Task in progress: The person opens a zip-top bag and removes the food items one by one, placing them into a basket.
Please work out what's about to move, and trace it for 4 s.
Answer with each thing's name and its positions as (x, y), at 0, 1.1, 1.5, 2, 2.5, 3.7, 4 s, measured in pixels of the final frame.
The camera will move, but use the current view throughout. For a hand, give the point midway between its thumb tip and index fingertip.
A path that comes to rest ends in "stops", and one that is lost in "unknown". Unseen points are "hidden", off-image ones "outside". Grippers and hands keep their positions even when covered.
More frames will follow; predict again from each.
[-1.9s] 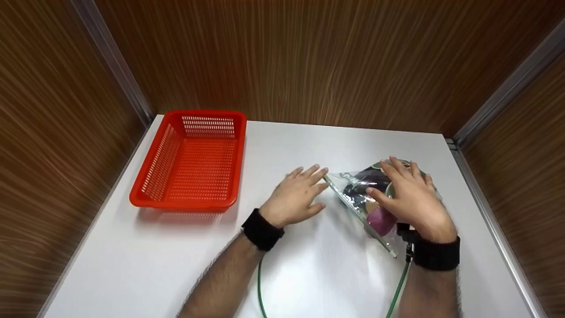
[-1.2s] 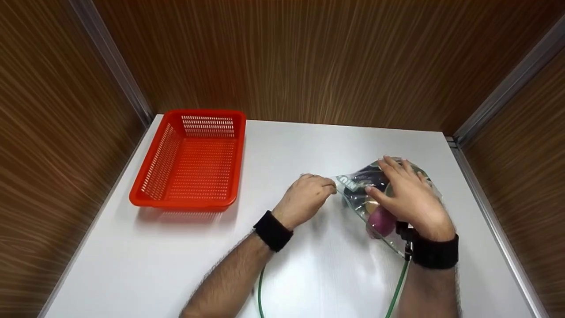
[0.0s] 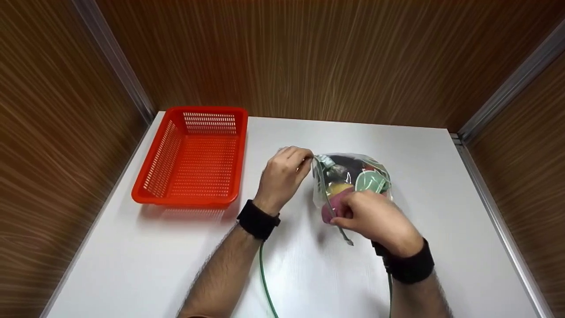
clear zip-top bag of produce: (350, 186) (335, 171) (330, 168) (321, 164) (323, 164) (333, 166) (340, 163)
magenta sweet potato: (336, 208) (342, 178) (337, 177) (324, 167) (330, 178) (345, 168) (362, 161)
left hand: (316, 155) (332, 162) (330, 166) (317, 155) (336, 166) (326, 160) (306, 148)
right hand: (344, 219) (355, 175) (355, 176) (357, 173) (353, 169) (387, 155) (416, 147)

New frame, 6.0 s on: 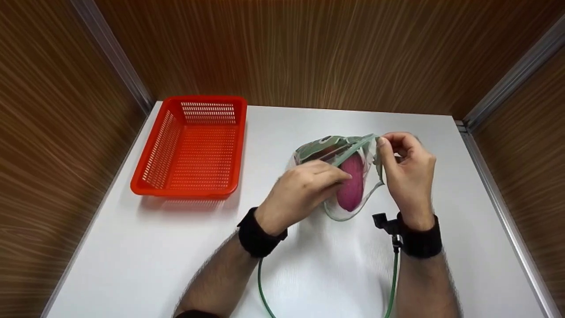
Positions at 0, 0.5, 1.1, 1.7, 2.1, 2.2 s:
clear zip-top bag of produce: (341, 172) (340, 171) (349, 184) (345, 180) stops
slim dark purple eggplant: hidden hidden hidden (334, 167) (320, 159) (317, 158)
magenta sweet potato: (350, 183) (347, 177) (340, 193) stops
left hand: (350, 181) (340, 169) (346, 174) (331, 162) (314, 154) (311, 153)
right hand: (387, 138) (380, 143) (363, 160) (369, 148) (373, 145) (375, 144)

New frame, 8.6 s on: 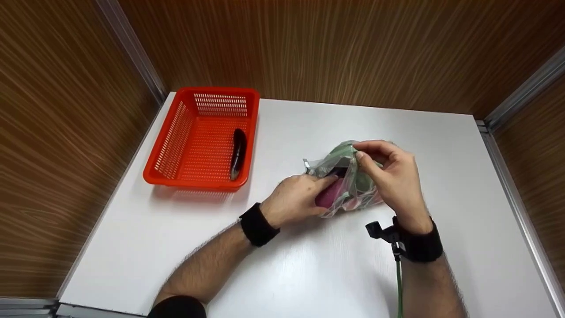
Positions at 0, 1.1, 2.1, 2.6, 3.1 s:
clear zip-top bag of produce: (346, 178) (349, 174) (353, 173) stops
magenta sweet potato: (328, 193) (324, 172) (323, 160) (328, 162) (310, 149)
left hand: (337, 193) (324, 170) (318, 159) (322, 161) (303, 149)
right hand: (360, 148) (371, 142) (385, 142) (392, 141) (390, 138)

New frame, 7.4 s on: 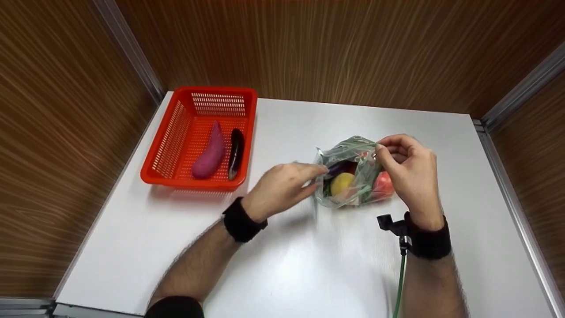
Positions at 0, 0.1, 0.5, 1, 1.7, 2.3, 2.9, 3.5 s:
clear zip-top bag of produce: (353, 173) (353, 173) (356, 173) (360, 175) (368, 180) (367, 174) (377, 169) (380, 166)
glossy dark purple eggplant: (338, 169) (340, 167) (345, 166) (339, 163) (348, 161) (353, 160) (348, 151) (326, 143)
left hand: (329, 178) (336, 182) (342, 177) (333, 169) (356, 165) (353, 158) (337, 146) (312, 137)
right hand: (382, 146) (381, 146) (378, 147) (374, 151) (373, 146) (385, 133) (413, 124) (420, 122)

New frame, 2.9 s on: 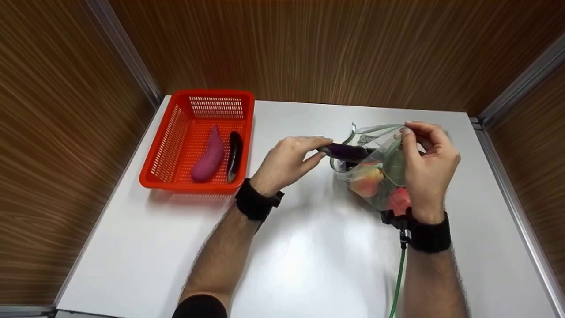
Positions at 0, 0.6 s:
glossy dark purple eggplant: (345, 152) (323, 144)
left hand: (335, 147) (309, 139)

